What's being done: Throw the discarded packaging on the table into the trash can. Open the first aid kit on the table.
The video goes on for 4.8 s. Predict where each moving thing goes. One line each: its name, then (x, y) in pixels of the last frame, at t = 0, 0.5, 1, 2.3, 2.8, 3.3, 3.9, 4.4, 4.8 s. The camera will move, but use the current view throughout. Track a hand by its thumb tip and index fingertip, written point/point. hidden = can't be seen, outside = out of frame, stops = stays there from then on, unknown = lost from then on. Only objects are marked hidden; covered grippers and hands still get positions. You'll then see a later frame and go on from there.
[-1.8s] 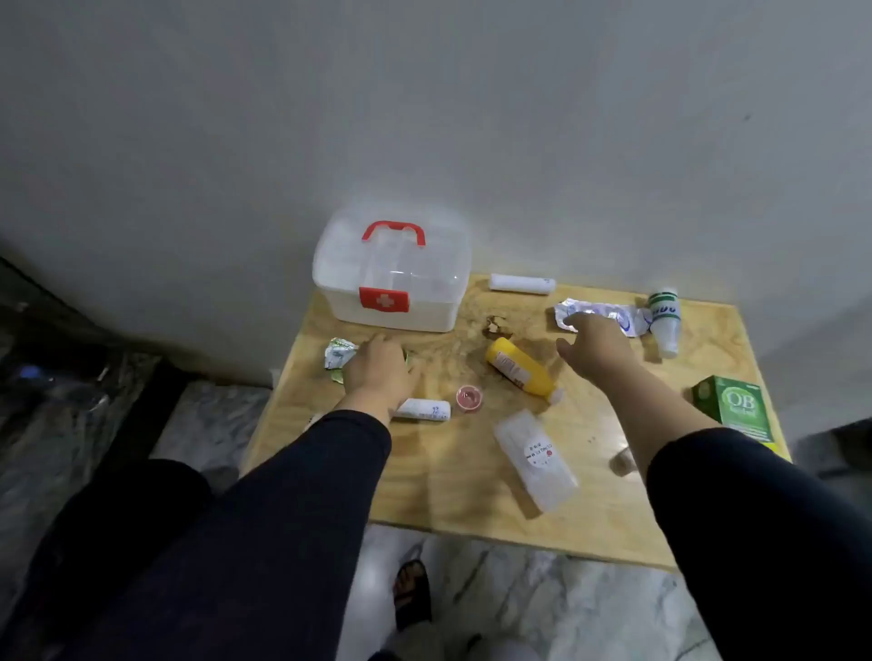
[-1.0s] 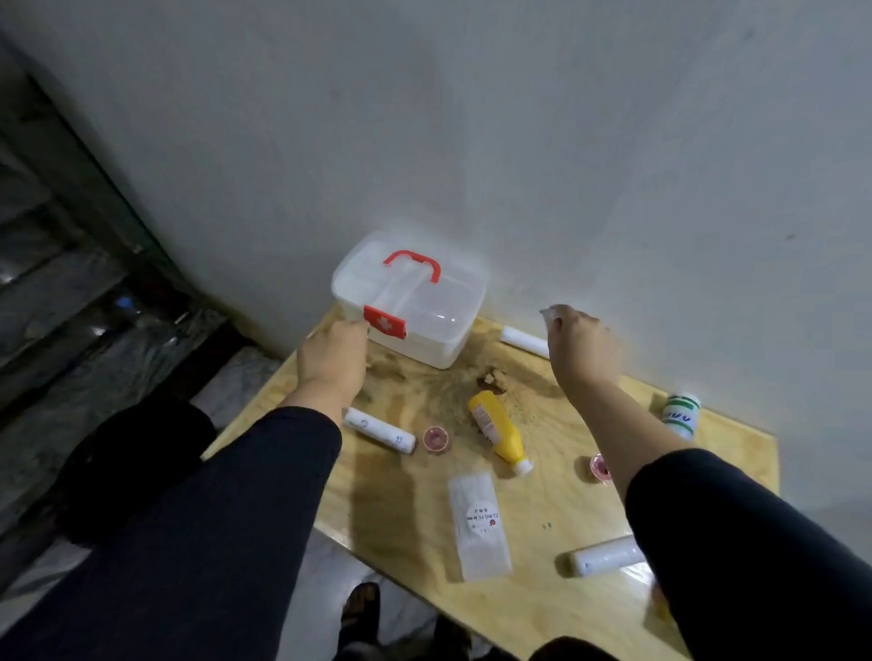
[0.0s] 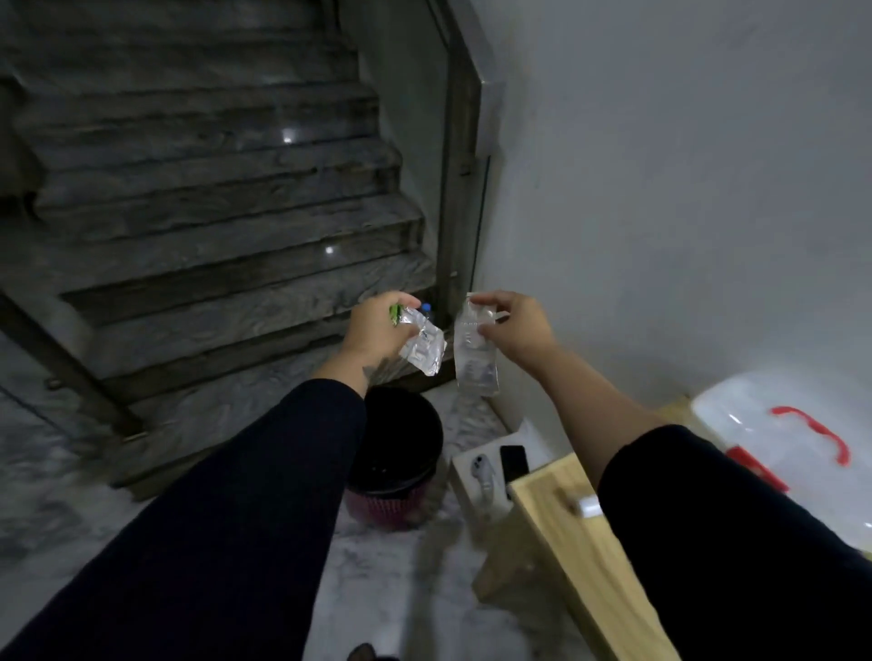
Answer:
green and silver foil wrapper: (421, 339) (340, 361) (366, 397) (375, 394) hidden hidden hidden hidden hidden
long silvery white wrapper: (476, 346) (374, 359) (387, 395) hidden hidden hidden hidden hidden hidden
first aid kit with clear lid: (790, 457) (790, 457) (790, 457) (790, 457) (790, 457) (770, 454) (763, 456) (766, 450) (776, 448)
left hand: (415, 329)/(417, 304) (339, 361)/(343, 347) (357, 396)/(363, 388) (529, 320)/(546, 313) (703, 419)/(751, 396) (718, 430)/(778, 411) (720, 438)/(777, 414) (778, 400)/(828, 377) (821, 367)/(871, 339)
right hand: (485, 332)/(470, 300) (386, 352)/(379, 333) (398, 389)/(392, 378) (542, 345)/(562, 330) (745, 468)/(786, 438) (742, 491)/(791, 443) (753, 487)/(775, 448) (798, 469)/(844, 433) (791, 486)/outside

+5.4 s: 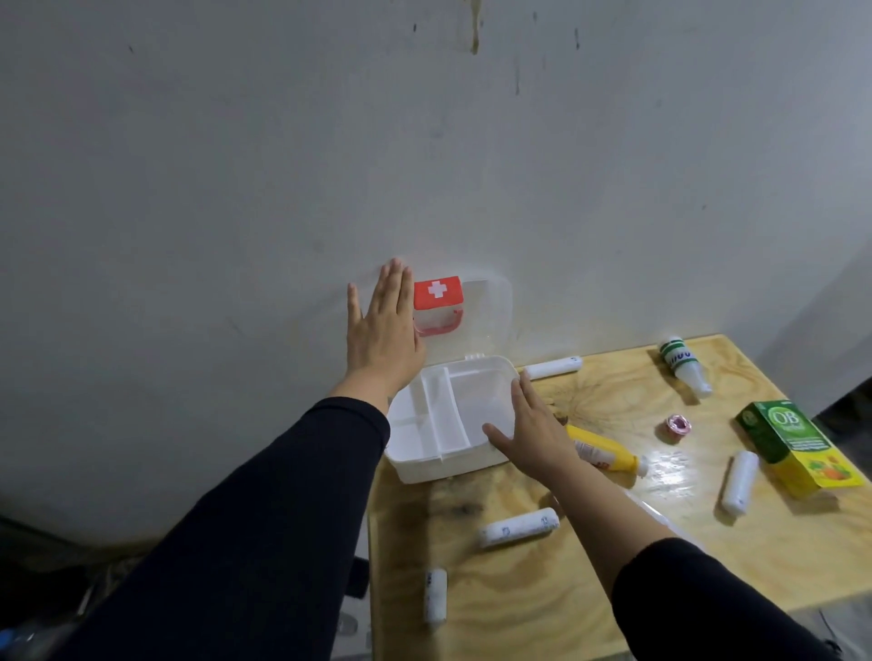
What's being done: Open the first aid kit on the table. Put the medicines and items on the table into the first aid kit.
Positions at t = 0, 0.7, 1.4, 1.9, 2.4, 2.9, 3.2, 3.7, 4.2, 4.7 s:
green and yellow medicine box: (798, 447) (798, 447) (811, 445) (829, 403) (649, 356) (507, 386) (478, 401) (466, 410) (478, 421) (478, 421)
left hand: (414, 322)/(401, 263) (603, 405)/(606, 390) (783, 448)/(768, 438) (784, 424)/(765, 414) (605, 385)/(593, 372) (480, 432)/(429, 388) (471, 436)/(424, 397) (468, 436)/(422, 395) (508, 416)/(473, 382) (636, 536)/(591, 503)
right hand: (481, 422)/(516, 373) (648, 441)/(657, 408) (818, 485)/(868, 464) (859, 434)/(857, 406) (690, 375)/(676, 339) (522, 388)/(511, 354) (491, 408)/(476, 381) (481, 409)/(456, 392) (527, 390)/(505, 370) (656, 522)/(629, 488)

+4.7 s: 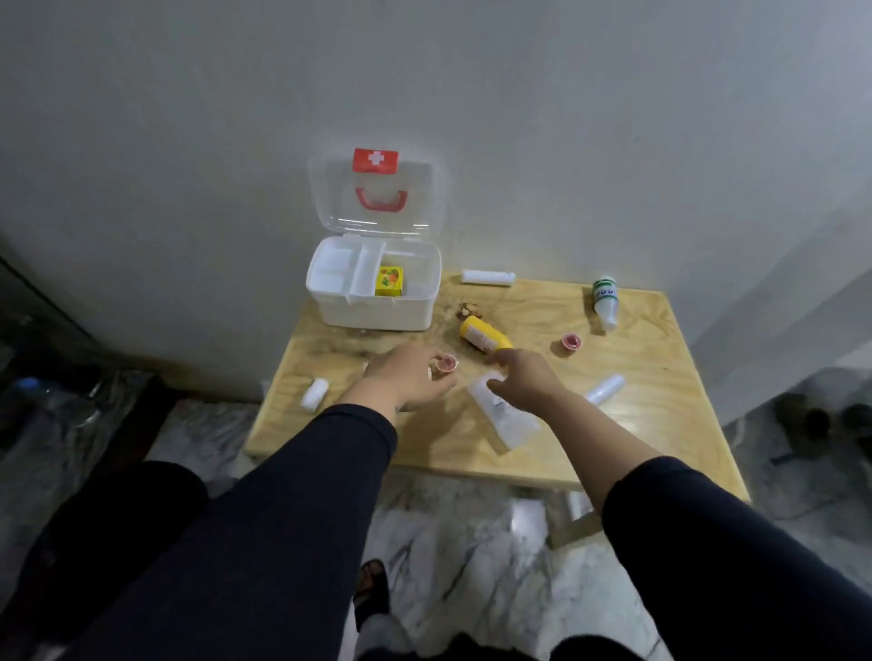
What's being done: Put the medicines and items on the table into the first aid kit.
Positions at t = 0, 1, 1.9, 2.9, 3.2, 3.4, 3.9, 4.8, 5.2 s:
clear plastic case with label: (503, 410) (479, 294) (394, 268) stops
yellow bottle with white cap: (485, 337) (485, 337) (485, 337) (485, 337) (490, 339) (489, 342) (485, 313) (420, 270) (418, 279)
left hand: (461, 375)/(448, 356) (426, 324)/(411, 297) (356, 287)/(328, 241) (380, 282)/(362, 251) (380, 284)/(361, 256) (379, 286)/(358, 256) (378, 287)/(358, 256) (379, 285)/(357, 256) (383, 281)/(360, 255)
right hand: (493, 381)/(488, 359) (495, 322)/(494, 288) (407, 272)/(395, 257) (473, 290)/(470, 275) (490, 352)/(501, 331) (505, 359)/(503, 337) (494, 295)/(499, 283) (420, 246)/(419, 234) (415, 252)/(416, 240)

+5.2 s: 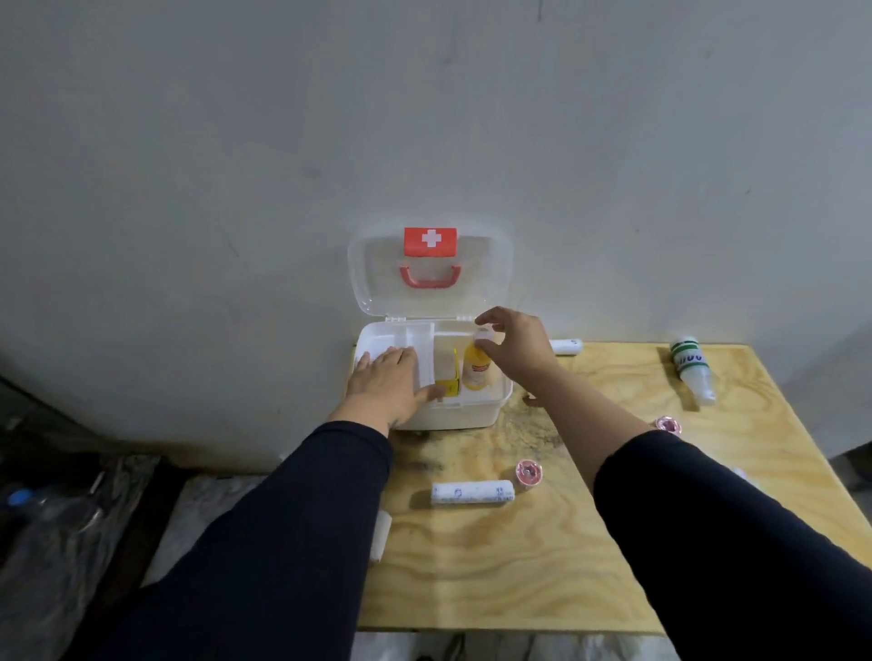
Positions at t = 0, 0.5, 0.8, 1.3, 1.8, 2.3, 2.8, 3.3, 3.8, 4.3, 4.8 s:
white bottle with green label: (694, 369) (694, 369) (694, 369) (697, 360) (712, 345) (581, 307) (490, 361) (486, 377) (487, 372) stops
long white bandage roll: (723, 495) (723, 495) (723, 495) (723, 495) (723, 495) (723, 495) (723, 495) (723, 495) (723, 495) (714, 497) (688, 364)
left hand: (446, 381)/(410, 344) (598, 351)/(587, 337) (675, 361)/(659, 341) (683, 374)/(663, 360) (691, 351)/(670, 334) (557, 325)/(541, 302) (478, 387)/(432, 336) (472, 384)/(432, 338) (574, 363)/(571, 348) (624, 432)/(614, 420) (600, 355)/(589, 346)
right hand: (479, 340)/(477, 323) (639, 355)/(635, 341) (723, 371)/(714, 358) (718, 389)/(713, 357) (715, 319)/(722, 310) (577, 268)/(593, 259) (481, 337)/(492, 323) (482, 361)/(484, 343) (631, 379)/(637, 366) (710, 474)/(712, 465) (686, 367)/(663, 354)

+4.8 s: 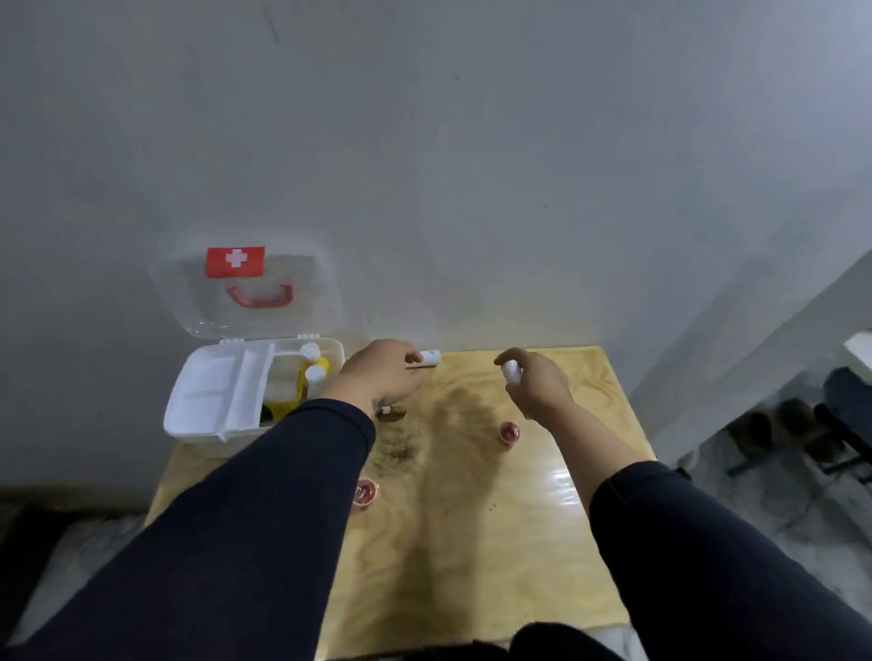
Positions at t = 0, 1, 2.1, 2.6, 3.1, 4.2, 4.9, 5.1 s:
long white bandage roll: (512, 371) hidden (249, 351) (282, 394) (276, 410) stops
long white bandage roll: (425, 358) (390, 382) (233, 350) (280, 388) (272, 393) stops
long white bandage roll with blue print: (302, 516) (302, 516) (302, 516) (302, 516) (302, 516) (204, 537) (200, 394) (227, 382)
short white bandage roll: (186, 577) (186, 577) (186, 577) (186, 577) (186, 577) (189, 565) (194, 395) (212, 397)
left hand: (425, 367)/(422, 358) (342, 358)/(331, 345) (230, 411)/(200, 378) (227, 413)/(209, 382) (185, 455)/(206, 435) (78, 566)/(110, 535) (171, 429)/(167, 375) (188, 418)/(180, 368)
right hand: (515, 373)/(498, 362) (398, 383)/(388, 369) (230, 367)/(250, 318) (260, 404)/(264, 360) (267, 487)/(249, 481) (175, 570)/(204, 550) (176, 401)/(203, 379) (191, 386)/(219, 367)

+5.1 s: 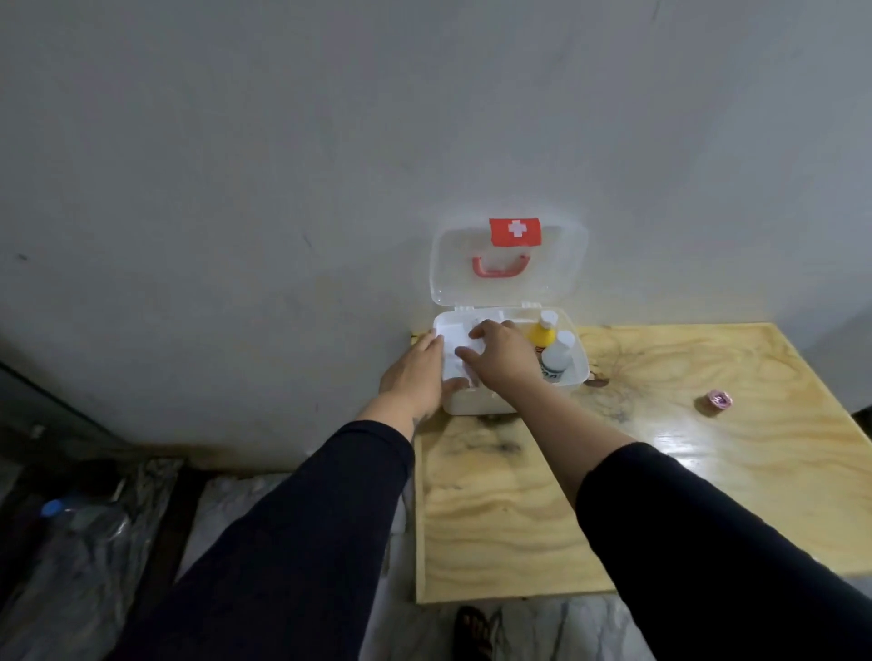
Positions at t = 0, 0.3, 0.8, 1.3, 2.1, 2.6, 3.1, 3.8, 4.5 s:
long white bandage roll with blue print: (488, 343) (493, 369) (495, 342) stops
small red tape roll: (603, 449) (603, 449) (603, 449) (603, 449) (603, 449) (603, 449) (588, 447) (477, 326) (452, 330)
small red tape roll: (718, 401) (718, 401) (718, 401) (715, 402) (709, 403) (626, 424) (569, 386) (483, 328) (471, 326)
left hand: (468, 374)/(440, 330) (463, 373)/(438, 335) (529, 376)/(527, 369) (669, 414)/(663, 414) (662, 411)/(646, 399) (604, 429)/(588, 413) (560, 442)/(543, 428) (490, 379)/(443, 336) (492, 384)/(451, 331)
right hand: (462, 346)/(473, 331) (495, 338)/(480, 317) (562, 374)/(555, 363) (721, 429)/(711, 415) (713, 404)/(694, 394) (625, 428)/(604, 412) (598, 452)/(572, 446) (478, 322)/(461, 317) (459, 342)/(452, 325)

